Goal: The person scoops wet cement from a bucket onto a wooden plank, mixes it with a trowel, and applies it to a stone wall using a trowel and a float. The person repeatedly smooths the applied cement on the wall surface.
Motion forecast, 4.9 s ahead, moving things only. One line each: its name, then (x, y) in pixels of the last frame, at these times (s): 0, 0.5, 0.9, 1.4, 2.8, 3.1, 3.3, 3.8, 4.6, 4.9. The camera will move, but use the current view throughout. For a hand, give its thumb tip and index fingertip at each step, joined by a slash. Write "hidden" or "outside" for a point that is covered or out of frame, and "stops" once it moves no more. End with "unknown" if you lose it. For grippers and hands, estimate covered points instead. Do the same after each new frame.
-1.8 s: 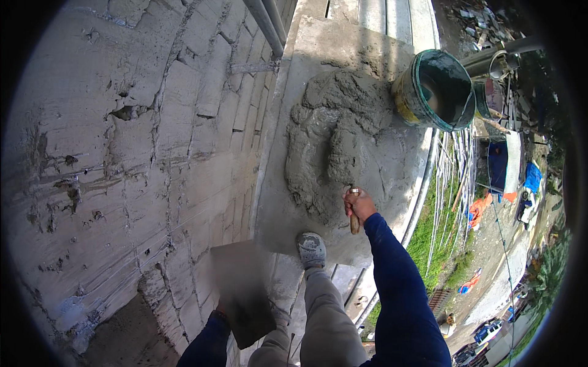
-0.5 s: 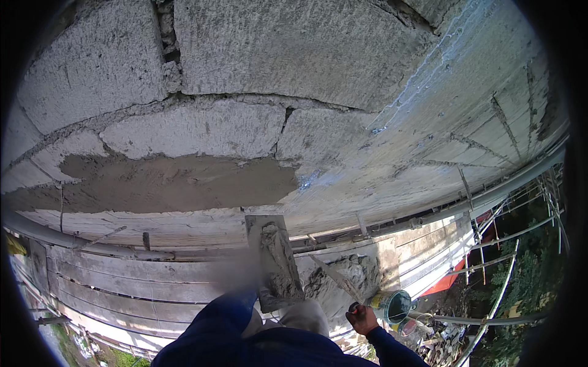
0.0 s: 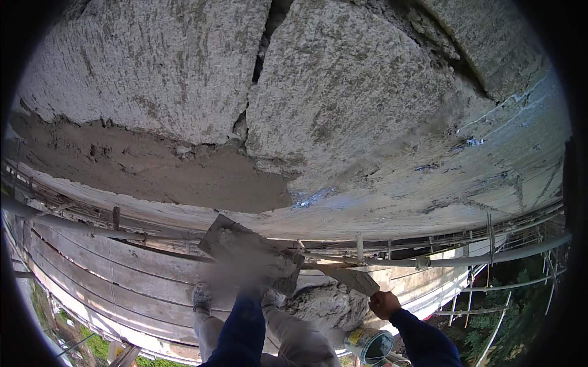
pointed steel trowel with wooden handle: (356, 281) (361, 254) (365, 244) (371, 243) (338, 300) (366, 214) (343, 219) (323, 186) (357, 330) (330, 344)
orange plastering float: (252, 253) (267, 231) (287, 228) (313, 170) (268, 274) (235, 309) (207, 324) (171, 315) (167, 275) (263, 296)
left hand: (245, 252)/(252, 246) (262, 236)/(267, 231) (274, 236)/(281, 237) (274, 180)/(289, 178) (256, 271)/(270, 261) (219, 310)/(233, 301) (187, 315)/(198, 305) (151, 306)/(162, 297) (169, 265)/(174, 273) (272, 287)/(269, 289)
right hand: (371, 304)/(374, 302) (380, 273)/(385, 271) (384, 263)/(387, 260) (386, 270)/(388, 267) (372, 307)/(377, 297) (385, 256)/(391, 249) (372, 249)/(375, 239) (361, 217)/(363, 199) (338, 362)/(342, 361) outside

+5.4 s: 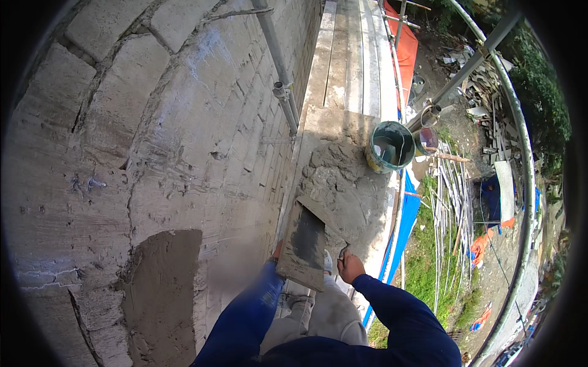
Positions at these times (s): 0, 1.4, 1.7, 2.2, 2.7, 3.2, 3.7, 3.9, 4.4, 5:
pointed steel trowel with wooden handle: (333, 233) (328, 204) (310, 207) (308, 234) (285, 264) (272, 228) (338, 202) (340, 190) (329, 225) (315, 218)
orange plastering float: (305, 244) (230, 306) (228, 311) (231, 306) (238, 314) (277, 275) (303, 263) (310, 262) (280, 261) (291, 255)
left hand: (294, 238)/(300, 239) (226, 313)/(225, 317) (225, 319)/(225, 324) (225, 314)/(224, 318) (231, 305)/(232, 298) (265, 260)/(272, 259) (297, 256)/(299, 255) (303, 260)/(304, 259) (275, 263)/(277, 262) (285, 257)/(286, 256)
right hand: (341, 261)/(346, 256) (332, 240)/(334, 234) (319, 239)/(324, 231) (323, 262)/(330, 261) (284, 292)/(286, 292) (272, 273)/(277, 259) (338, 228)/(343, 220) (346, 213)/(351, 208) (334, 240)/(343, 242) (324, 227)/(330, 230)

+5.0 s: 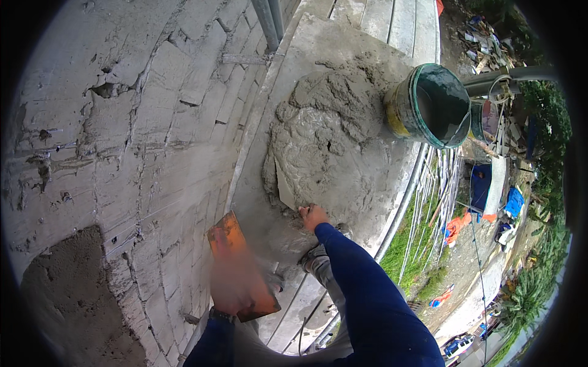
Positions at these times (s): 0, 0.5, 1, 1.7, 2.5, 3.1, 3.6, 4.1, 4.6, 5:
pointed steel trowel with wooden handle: (288, 191) (354, 187) (318, 164) (304, 203) (340, 177) (378, 133) (342, 171) (358, 132) (332, 193) (356, 188)
orange plastering float: (241, 268) (285, 241) (288, 144) (285, 112) (285, 108) (240, 105) (247, 103) (245, 104) (252, 103) (269, 103)
left hand: (229, 270)/(231, 268) (272, 248)/(275, 245) (274, 145)/(278, 141) (270, 104)/(271, 100) (272, 97)/(272, 94) (223, 98)/(222, 96) (234, 94)/(231, 92) (232, 95)/(230, 93) (239, 92)/(236, 90) (257, 90)/(255, 87)
right hand: (300, 209)/(309, 211) (357, 207)/(360, 212) (324, 180)/(328, 185) (303, 221)/(309, 224) (331, 196)/(328, 207) (389, 169)/(392, 166) (351, 199)/(354, 195) (367, 166)/(368, 164) (346, 220)/(347, 215) (378, 211)/(381, 205)

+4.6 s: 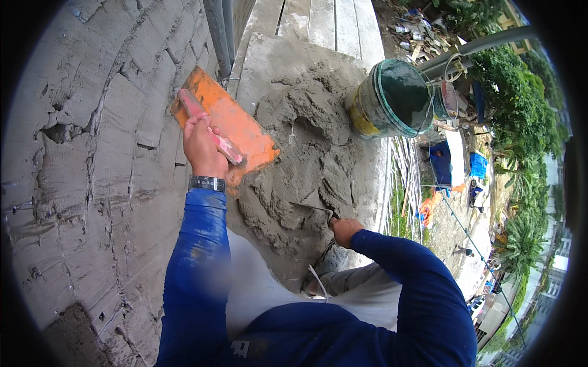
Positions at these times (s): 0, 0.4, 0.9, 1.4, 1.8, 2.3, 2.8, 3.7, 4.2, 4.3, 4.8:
pointed steel trowel with wooden handle: (317, 209) (343, 197) (330, 219) (322, 223) (364, 194) (326, 171) (346, 164) (322, 202) (337, 164) (340, 161) (320, 193)
orange plastering float: (223, 128) (242, 125) (238, 127) (251, 123) (235, 123) (197, 137) (225, 128) (212, 132) (221, 135) (221, 136) (214, 138)
left hand: (206, 117)/(203, 115) (227, 112)/(224, 109) (224, 114)/(220, 111) (235, 110)/(233, 107) (220, 113)/(215, 109) (178, 131)/(176, 128) (208, 119)/(204, 116) (195, 123)/(193, 120) (205, 124)/(202, 121) (203, 125)/(201, 122) (196, 131)/(193, 130)
right hand: (340, 232)/(338, 227) (371, 213)/(372, 207) (369, 224)/(365, 222) (351, 235)/(347, 232) (388, 218)/(389, 212) (324, 211)/(326, 209) (349, 202)/(354, 199) (351, 229)/(350, 226) (352, 193)/(357, 197) (347, 192)/(352, 195) (308, 211)/(311, 222)

